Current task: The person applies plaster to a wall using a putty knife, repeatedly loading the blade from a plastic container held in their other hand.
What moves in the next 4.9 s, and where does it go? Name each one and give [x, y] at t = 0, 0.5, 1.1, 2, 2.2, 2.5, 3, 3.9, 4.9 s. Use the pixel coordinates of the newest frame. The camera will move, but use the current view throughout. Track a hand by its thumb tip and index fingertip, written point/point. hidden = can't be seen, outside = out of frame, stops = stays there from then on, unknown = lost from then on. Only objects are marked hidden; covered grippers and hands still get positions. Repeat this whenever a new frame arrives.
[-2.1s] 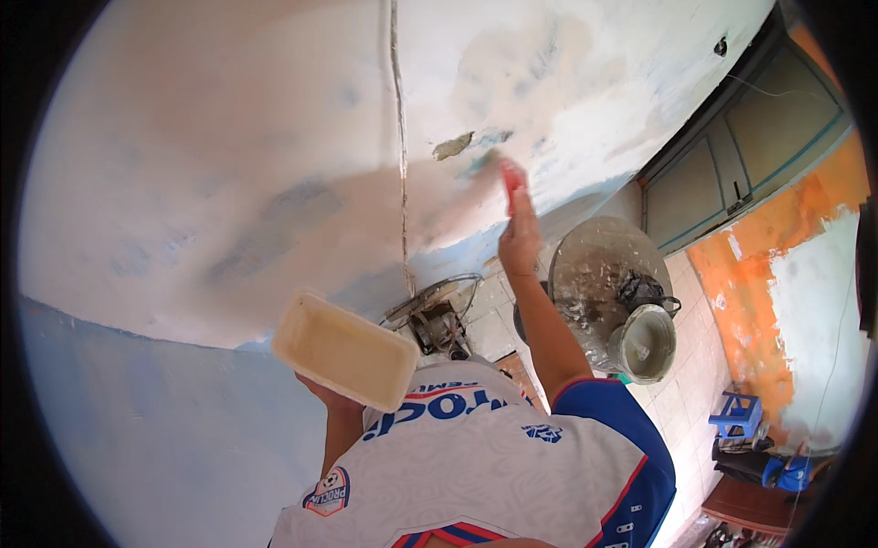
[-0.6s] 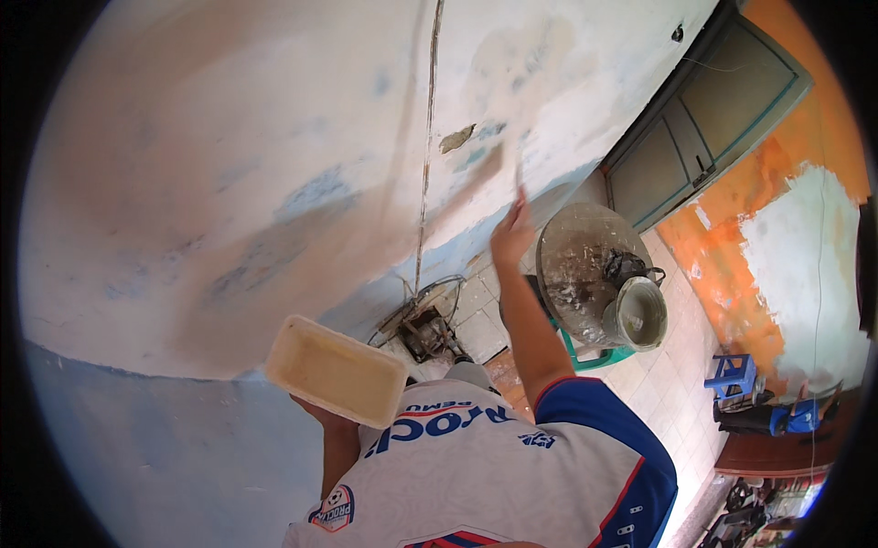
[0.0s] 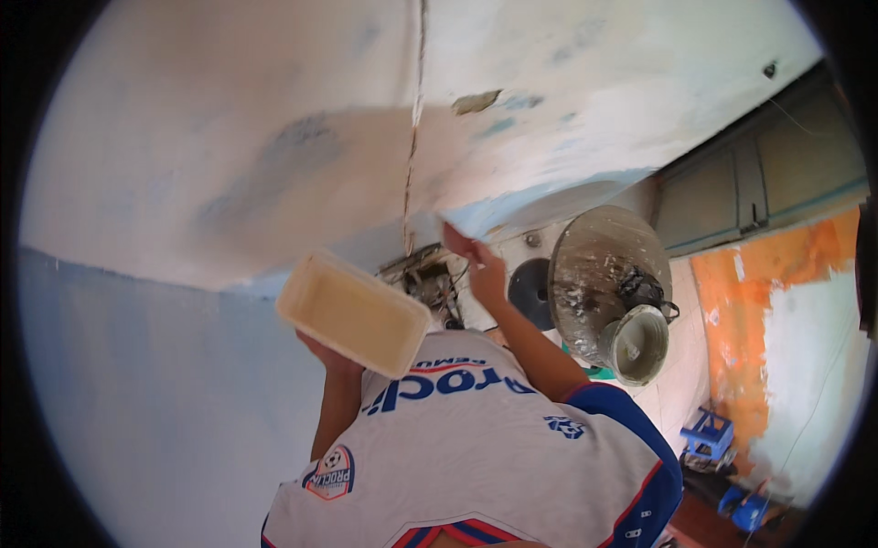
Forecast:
white rectangular plastic container: [353, 314] [431, 290] [418, 313] [377, 377] [374, 383] [367, 383] [359, 378] [343, 391] [358, 361]
red putty knife: [458, 240] [540, 221] [429, 314] [361, 403] [355, 409] [350, 421] [336, 420] [340, 440] [394, 358]
left hand: [296, 317]/[319, 284] [352, 300]/[378, 258] [327, 337]/[352, 281] [293, 389]/[321, 349] [294, 393]/[318, 351] [289, 394]/[315, 353] [279, 390]/[300, 351] [266, 401]/[284, 368] [287, 374]/[316, 336]
right hand: [471, 252]/[475, 238] [572, 232]/[569, 204] [452, 328]/[437, 305] [387, 407]/[370, 392] [378, 417]/[361, 404] [374, 423]/[358, 412] [356, 420]/[338, 405] [359, 436]/[336, 416] [417, 357]/[404, 323]

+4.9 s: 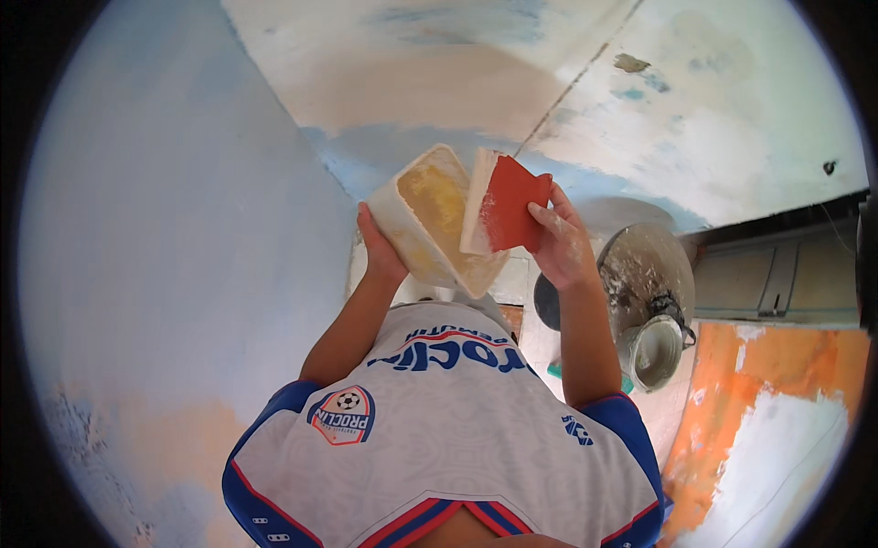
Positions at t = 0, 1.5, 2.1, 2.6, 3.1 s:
white rectangular plastic container: [436, 222] [440, 158] [423, 131] hidden hidden
red putty knife: [505, 204] [636, 174] [604, 142] [590, 140] [600, 139]
left hand: [357, 203]/[405, 183] [398, 150]/[430, 132] [387, 111]/[419, 105] unknown
right hand: [534, 205]/[527, 178] [644, 180]/[641, 172] [593, 156]/[615, 148] [591, 156]/[607, 148] [598, 147]/[614, 138]

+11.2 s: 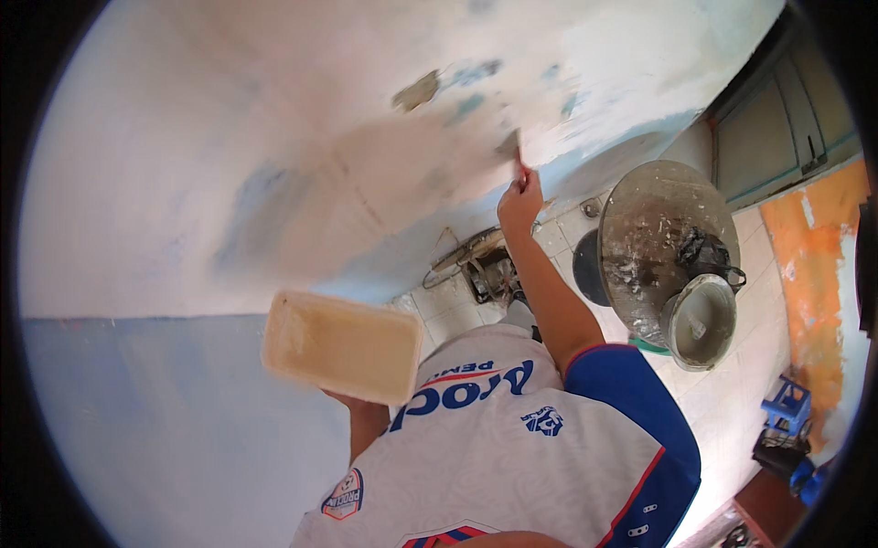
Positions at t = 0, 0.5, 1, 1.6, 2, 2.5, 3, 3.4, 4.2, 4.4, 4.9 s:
white rectangular plastic container: hidden [318, 346] [307, 356] [284, 361] [284, 355] [294, 341] [338, 351] [332, 362] [356, 343] [349, 340] [348, 315]
red putty knife: [520, 159] [421, 287] [252, 402] [254, 378] [241, 375] [265, 371] [309, 370] [316, 360] [293, 351] [301, 349] [309, 349]
right hand: [522, 183]/[527, 166] [438, 318]/[443, 281] [275, 415]/[253, 405] [265, 384]/[251, 371] [259, 383]/[242, 371] [277, 376]/[269, 363] [313, 379]/[313, 364] [318, 367]/[322, 353] [292, 352]/[294, 335] [299, 348]/[297, 323] [324, 355]/[310, 334]

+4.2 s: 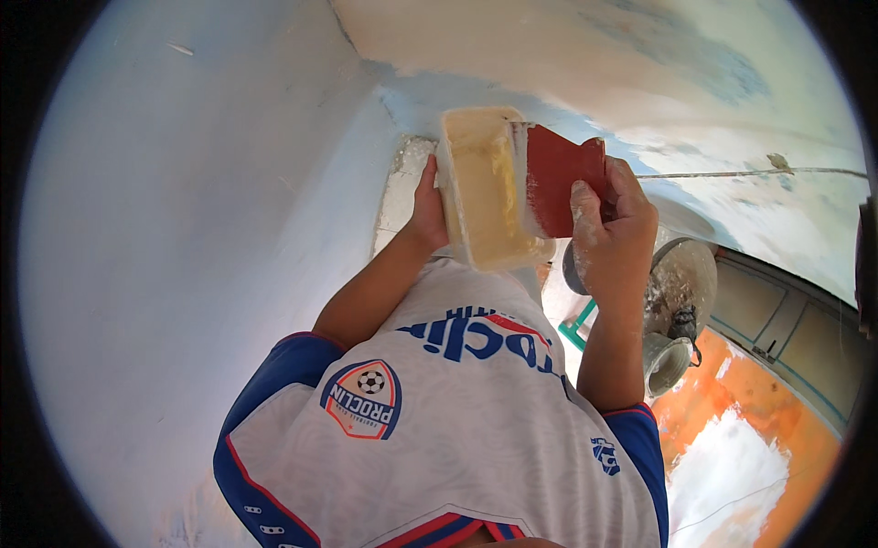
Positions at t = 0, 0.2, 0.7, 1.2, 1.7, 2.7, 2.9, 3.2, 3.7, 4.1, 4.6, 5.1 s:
white rectangular plastic container: [491, 188] [510, 186] [549, 167] [587, 174] [611, 195] [548, 150] [536, 142] [519, 127] [527, 116] [530, 118] [522, 119] [507, 124]
red putty knife: [557, 178] [579, 189] [574, 193] [648, 206] [663, 223] [594, 146] [575, 125] [558, 109] [536, 116] [557, 118] [549, 123] [536, 122]
left hand: [430, 154]/[486, 153] [445, 139]/[506, 143] [477, 144]/[538, 124] [516, 165]/[575, 130] [539, 191]/[594, 151] [437, 117]/[496, 69] [428, 97]/[487, 45] [413, 76]/[486, 45] [418, 79]/[495, 56] [420, 88]/[487, 67] [408, 94]/[474, 75] [395, 91]/[460, 64]
right hand: [577, 186]/[581, 165] [594, 191]/[605, 160] [596, 219]/[598, 182] [662, 241]/[659, 199] [669, 261]/[675, 216] [617, 173]/[616, 141] [597, 156]/[597, 124] [573, 146]/[574, 116] [563, 143]/[564, 114] [569, 148]/[575, 117] [571, 150]/[575, 120] [551, 151]/[555, 119]

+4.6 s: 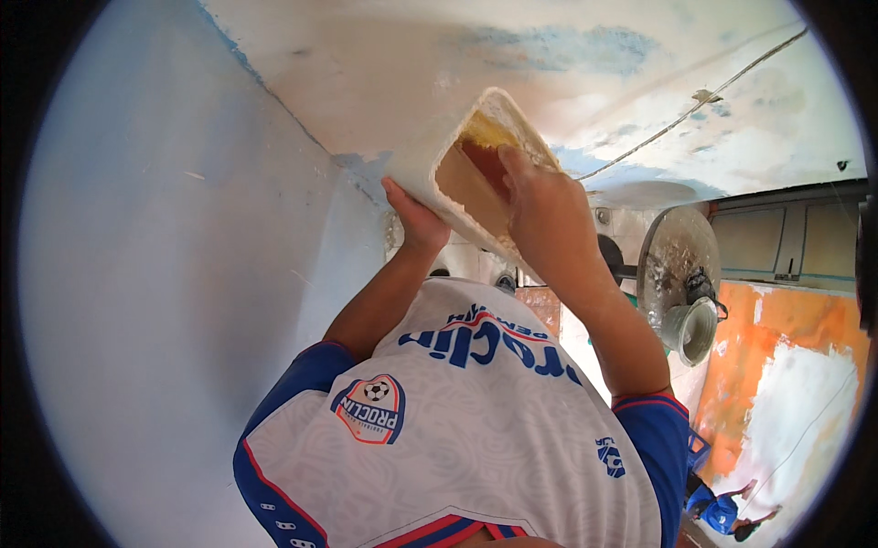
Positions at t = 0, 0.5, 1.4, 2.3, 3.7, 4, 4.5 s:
red putty knife: [487, 164] [477, 168] [484, 157] [489, 163] [483, 158] [473, 175] [485, 161]
right hand: [511, 179]/[505, 154] [496, 186]/[490, 159] [516, 187]/[504, 147] [508, 186]/[507, 159] stops

